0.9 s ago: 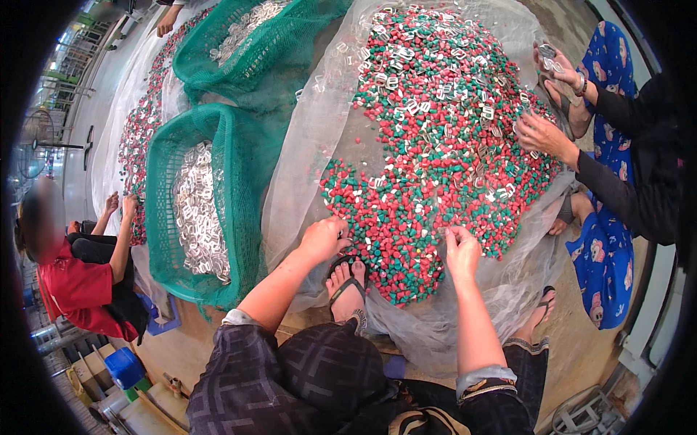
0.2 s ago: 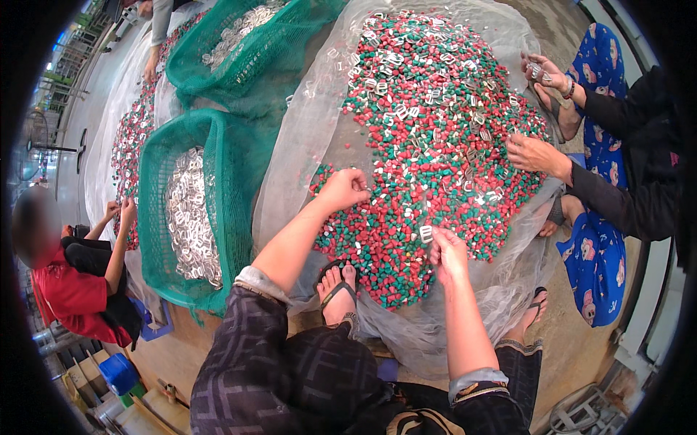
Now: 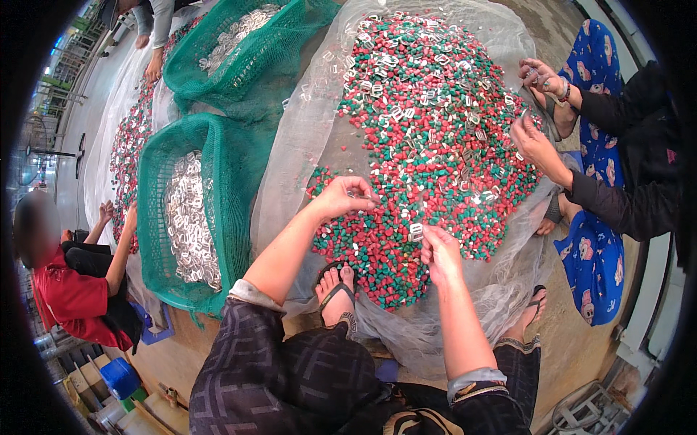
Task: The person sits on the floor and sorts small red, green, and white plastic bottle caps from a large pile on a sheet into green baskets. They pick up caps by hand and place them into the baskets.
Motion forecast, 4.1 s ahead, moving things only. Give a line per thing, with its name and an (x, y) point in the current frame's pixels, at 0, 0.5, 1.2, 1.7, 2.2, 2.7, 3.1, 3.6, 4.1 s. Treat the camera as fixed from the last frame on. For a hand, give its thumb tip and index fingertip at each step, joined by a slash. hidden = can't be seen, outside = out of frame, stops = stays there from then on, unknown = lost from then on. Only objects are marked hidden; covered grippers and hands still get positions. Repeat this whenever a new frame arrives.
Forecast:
silver metal buckle: (416, 232) (396, 222) hidden hidden hidden hidden hidden hidden hidden
silver metal buckle: hidden hidden (431, 243) (393, 230) (290, 104) (291, 102) hidden hidden hidden
white mesh sheet: (399, 183) (399, 183) (399, 183) (399, 183) (399, 183) (399, 183) (399, 183) (399, 183) (399, 167)
left hand: (371, 205)/(367, 198) (404, 233)/(401, 226) (211, 160)/(196, 149) (378, 233)/(377, 223) (312, 127)/(297, 117) (289, 110)/(282, 94) (285, 116)/(282, 110) (356, 148)/(356, 144) (299, 101)/(293, 82)
right hand: (426, 227)/(424, 231) (410, 230)/(405, 232) (432, 219)/(416, 222) (421, 218)/(396, 213) (410, 224)/(399, 224) (423, 227)/(415, 227) (435, 225)/(429, 224) (466, 217)/(465, 216) (482, 211)/(491, 202)

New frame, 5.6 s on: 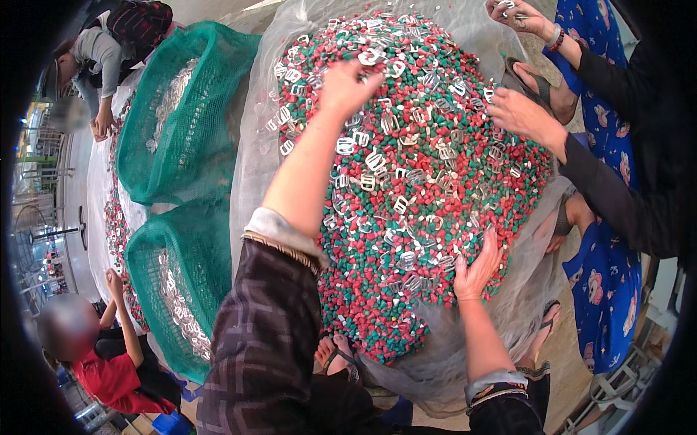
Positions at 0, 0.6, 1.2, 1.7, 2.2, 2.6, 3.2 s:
handful of silver metal buckles: hidden hidden hidden (283, 107) (411, 261) hidden hidden
left hand: (386, 84)/(372, 70) (331, 90)/(311, 73) (382, 178)/(376, 158) (292, 108)/(284, 95) (399, 260)/(416, 242) (358, 82)/(344, 69) (401, 188)/(410, 171)
right hand: (462, 254)/(490, 233) (475, 271)/(503, 256) stops

